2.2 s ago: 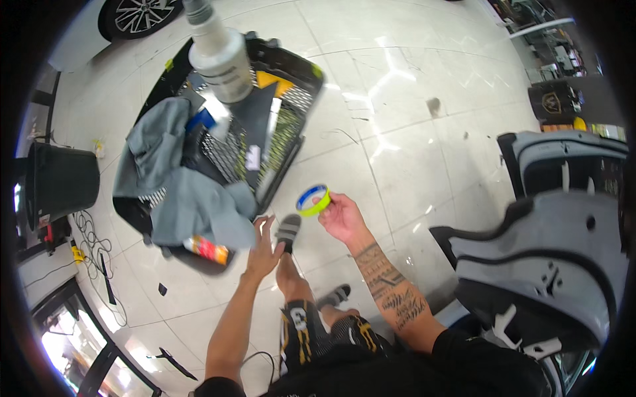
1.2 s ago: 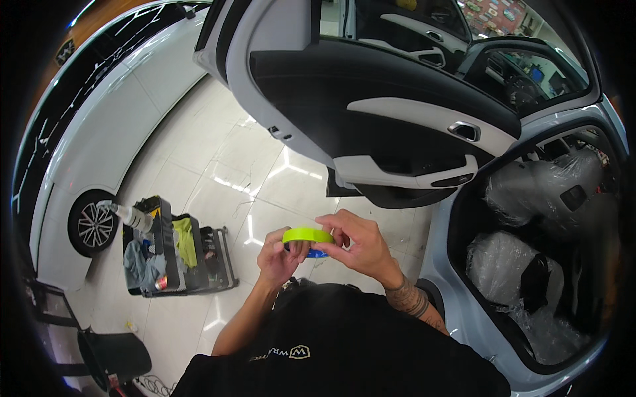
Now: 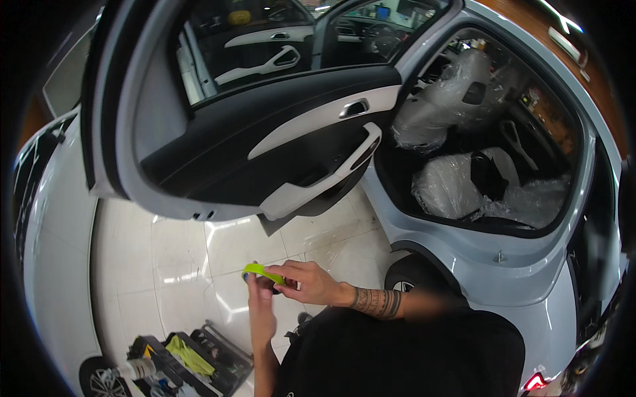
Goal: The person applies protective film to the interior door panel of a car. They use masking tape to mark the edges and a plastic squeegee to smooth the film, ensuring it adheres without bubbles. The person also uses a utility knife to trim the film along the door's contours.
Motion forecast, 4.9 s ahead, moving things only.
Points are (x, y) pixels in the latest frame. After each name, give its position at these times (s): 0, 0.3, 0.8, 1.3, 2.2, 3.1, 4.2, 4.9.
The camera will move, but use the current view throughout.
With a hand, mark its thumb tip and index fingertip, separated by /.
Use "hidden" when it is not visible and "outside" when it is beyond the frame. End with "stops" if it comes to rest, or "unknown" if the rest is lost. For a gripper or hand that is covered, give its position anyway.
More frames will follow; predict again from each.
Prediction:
lime green masking tape roll: (261, 275) (297, 261) (355, 193) (364, 190) (318, 214) (321, 217) (287, 80) (279, 93)
left hand: (264, 284)/(259, 265) (317, 279)/(307, 259) (370, 211)/(365, 190) (381, 202)/(375, 185) (335, 229)/(332, 213) (325, 232)/(318, 217) (280, 73)/(290, 69) (278, 83)/(278, 85)
right hand: (279, 289)/(268, 275) (312, 263)/(307, 256) (370, 189)/(367, 184) (374, 182)/(373, 181) (330, 207)/(328, 207) (329, 202)/(333, 200) (389, 72)/(389, 76) (391, 74)/(393, 74)

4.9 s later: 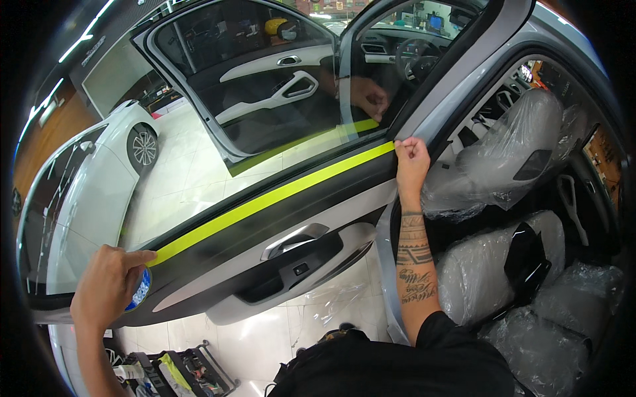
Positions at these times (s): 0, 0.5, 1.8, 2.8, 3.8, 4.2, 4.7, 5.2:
left hand: (136, 270)/(144, 261) (139, 266)/(148, 258) (151, 264)/(163, 257) (100, 316)/(102, 313) (79, 331)/(79, 324) (98, 326)/(94, 312) (94, 292)/(92, 288) (90, 321)/(89, 315)
right hand: (396, 142)/(401, 142) (407, 171)/(393, 142) (232, 296)/(240, 268) (194, 318)/(195, 292) (141, 349)/(132, 324) (122, 315)/(102, 297) (115, 283)/(100, 268) (124, 310)/(98, 294)

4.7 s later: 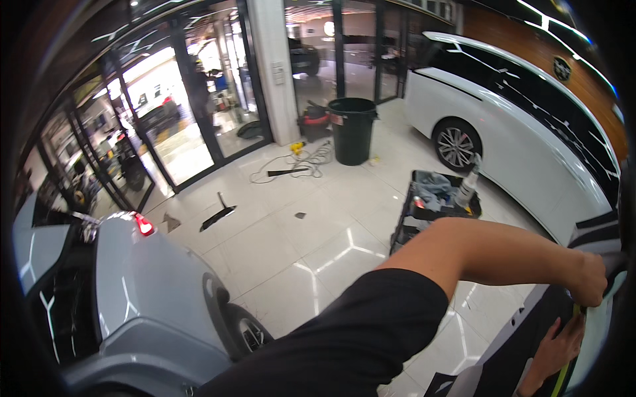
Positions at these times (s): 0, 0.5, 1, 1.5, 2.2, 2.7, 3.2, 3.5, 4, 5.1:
lime green masking tape roll: hidden hidden (483, 242) (409, 266) hidden hidden hidden hidden hidden hidden
grey-blue cloth: (434, 191) (434, 191) (434, 191) (434, 191) (428, 206) (428, 189) (425, 193) (420, 187) (418, 189) (432, 192)
left hand: (580, 305)/(581, 298) (574, 292)/(576, 292) (491, 228)/(499, 228) (412, 257)/(424, 254) (421, 221)/(424, 217) (423, 195)/(424, 193) (408, 184)/(410, 181) (406, 180)/(405, 175) (405, 188)/(406, 185) (437, 215)/(445, 205)
right hand: (566, 322)/(582, 313) (552, 332)/(578, 318) (545, 323)/(571, 306) (414, 263)/(416, 267) (423, 266)/(422, 267) (426, 244)/(424, 248) (417, 233)/(416, 236) (415, 225)/(415, 228) (424, 228)/(426, 232) (429, 265)/(439, 266)

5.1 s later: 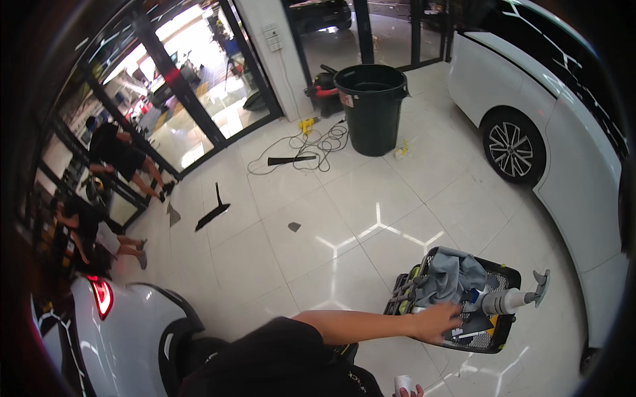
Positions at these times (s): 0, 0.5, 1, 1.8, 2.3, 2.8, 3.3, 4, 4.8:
masking film roll with orange tape edge: (403, 385) (362, 395) outside outside outside outside outside outside hidden
left hand: (435, 342)/(456, 326) outside/(370, 378) outside outside outside outside outside outside unknown
right hand: (399, 386)/(417, 381) outside/(382, 392) outside outside outside outside outside outside unknown

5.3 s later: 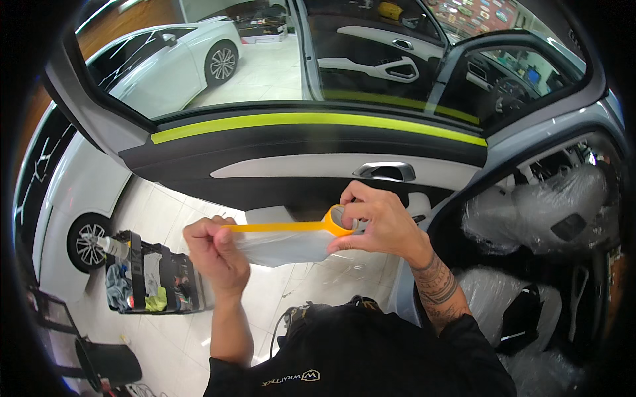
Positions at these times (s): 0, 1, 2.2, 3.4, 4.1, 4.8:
masking film roll with orange tape edge: (339, 226) (349, 134) (360, 138) (442, 150) (436, 151) (476, 153)
left hand: (225, 229)/(217, 228) (152, 143)/(150, 152) (247, 172)/(242, 134) (281, 180)/(290, 124) (363, 162)/(371, 130) (391, 159)/(399, 129)
right hand: (332, 254)/(354, 230) (336, 130)/(350, 131) (325, 131)/(355, 128) (415, 138)/(448, 146) (408, 137)/(435, 141) (453, 139)/(477, 148)

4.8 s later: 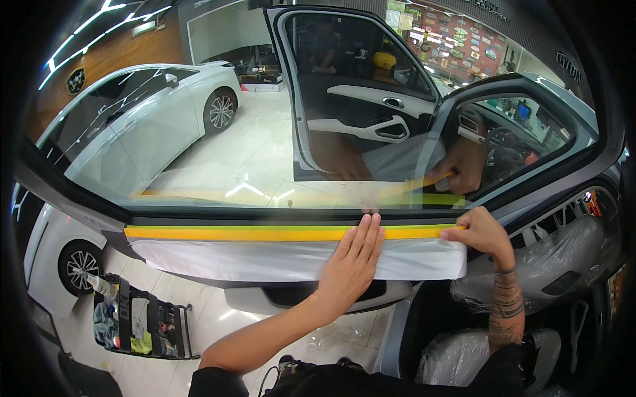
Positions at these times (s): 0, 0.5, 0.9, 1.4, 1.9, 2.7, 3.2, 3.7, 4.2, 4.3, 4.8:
masking film roll with orange tape edge: (460, 248) (448, 230) (482, 268) (465, 264) (454, 293) (465, 283) (470, 268) (466, 271) (476, 277) (474, 279) (474, 272)
left hand: (368, 258)/(378, 228) (361, 255)/(368, 220) (403, 278)/(414, 249) (387, 277)/(403, 250) (383, 276)/(397, 250) (389, 277)/(404, 252) (389, 279)/(404, 251) (422, 278)/(437, 252) (416, 280)/(432, 255) (416, 280)/(431, 256) (417, 279)/(440, 257)
right hand: (436, 236)/(462, 240) (437, 232)/(447, 224) (473, 262)/(484, 258) (453, 264)/(473, 264) (435, 291)/(458, 299) (451, 277)/(470, 283) (449, 255)/(469, 259) (445, 256)/(464, 255) (465, 279)/(480, 279) (463, 282)/(479, 284) (463, 260)/(478, 261)

